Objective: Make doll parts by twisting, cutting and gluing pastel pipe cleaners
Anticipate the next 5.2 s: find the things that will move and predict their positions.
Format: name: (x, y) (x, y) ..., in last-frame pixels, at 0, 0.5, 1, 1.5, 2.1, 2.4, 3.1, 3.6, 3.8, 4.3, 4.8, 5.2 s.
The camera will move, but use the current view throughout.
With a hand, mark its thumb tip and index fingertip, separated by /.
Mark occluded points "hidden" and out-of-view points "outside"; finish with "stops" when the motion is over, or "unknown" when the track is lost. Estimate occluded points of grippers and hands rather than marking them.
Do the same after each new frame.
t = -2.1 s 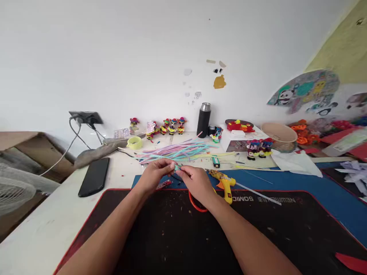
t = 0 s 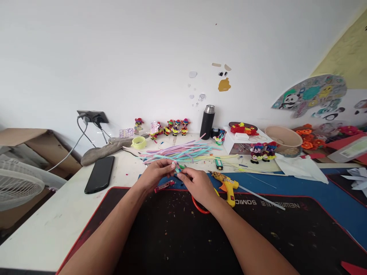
small teal pipe cleaner doll part: (177, 170) (177, 170) (174, 165) (174, 167) (174, 167) (173, 165) (167, 156) stops
yellow hot glue gun: (228, 186) (228, 186) (224, 189) (225, 187) (228, 178) (211, 172) (193, 154) (195, 155) (195, 155) (191, 156) stops
left hand: (177, 165)/(177, 167) (177, 165)/(175, 168) (173, 162)/(172, 166) (174, 164)/(173, 169) (174, 163)/(172, 168) (172, 162)/(172, 166) (168, 155)/(168, 160) (170, 157)/(168, 160) (168, 155)/(167, 159) stops
right hand: (178, 174)/(177, 176) (178, 173)/(176, 176) (214, 179)/(216, 186) (224, 188)/(232, 195) (230, 178)/(230, 185) (217, 169)/(210, 175) (195, 150)/(190, 155) (192, 153)/(188, 162) (192, 152)/(191, 165) (186, 155)/(188, 169) stops

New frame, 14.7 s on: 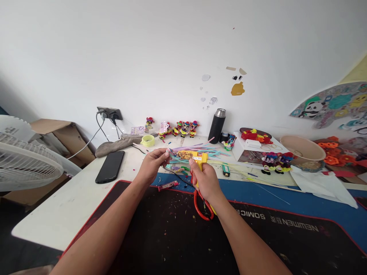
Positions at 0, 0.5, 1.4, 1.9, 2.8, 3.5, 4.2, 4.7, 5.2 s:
small teal pipe cleaner doll part: (169, 152) (168, 151) (164, 148) (164, 150) (169, 151) (169, 153) (173, 156) (177, 159) (176, 160)
yellow hot glue gun: (197, 158) (197, 158) (205, 169) (225, 186) hidden (228, 193) stops
left hand: (170, 152)/(171, 154) (169, 151)/(170, 152) (164, 148)/(167, 150) (164, 148)/(168, 150) (168, 151)/(171, 154) (169, 151)/(172, 155) (173, 154)/(175, 157) (179, 159)/(178, 161) (179, 159)/(178, 162)
right hand: (190, 158)/(193, 176) (191, 158)/(193, 176) (200, 166)/(199, 178) (224, 179)/(220, 191) (193, 176)/(196, 178) (181, 170)/(182, 169) (177, 158)/(181, 160) (179, 161)/(182, 164) (179, 162)/(181, 165)

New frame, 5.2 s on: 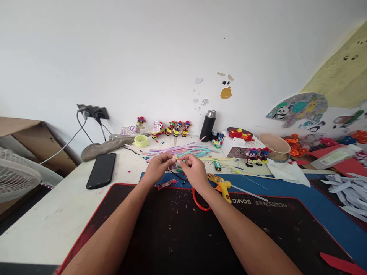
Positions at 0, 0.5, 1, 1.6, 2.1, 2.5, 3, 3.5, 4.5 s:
small teal pipe cleaner doll part: (175, 159) (176, 159) (175, 159) (168, 155) (169, 156) (172, 157) (176, 158) (176, 159) (172, 156)
tiny green pipe cleaner piece: (178, 160) (179, 161) (177, 162) (179, 165) (180, 167) (186, 157) (179, 159) stops
left hand: (178, 158)/(176, 161) (180, 159)/(178, 162) (178, 156)/(177, 162) (169, 150)/(170, 156) (170, 151)/(172, 157) (174, 153)/(174, 159) (178, 158)/(177, 161) (179, 160)/(176, 160) (172, 153)/(172, 156)
right hand: (178, 160)/(180, 163) (178, 160)/(181, 163) (178, 161)/(178, 164) (180, 168)/(181, 170) (181, 169)/(182, 170) (185, 155)/(186, 158) (178, 158)/(180, 161) (179, 157)/(182, 161) (179, 155)/(180, 165)

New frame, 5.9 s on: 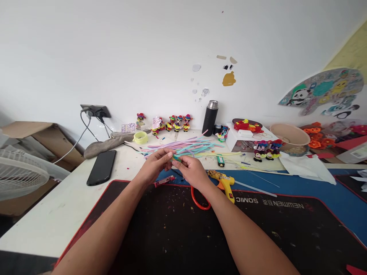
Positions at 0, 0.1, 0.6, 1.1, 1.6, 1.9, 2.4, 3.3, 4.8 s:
left hand: (174, 154)/(175, 154) (175, 155)/(173, 159) (177, 156)/(173, 162) (174, 153)/(173, 157) (176, 156)/(174, 160) (175, 156)/(174, 156) (176, 158)/(176, 155) (175, 156)/(175, 153) (171, 154)/(173, 152)
right hand: (173, 161)/(175, 168) (172, 162)/(175, 169) (173, 162)/(173, 170) (176, 156)/(178, 165) (175, 159)/(177, 165) (173, 162)/(175, 164) (174, 160)/(178, 164) (175, 160)/(175, 163) (179, 155)/(178, 167)

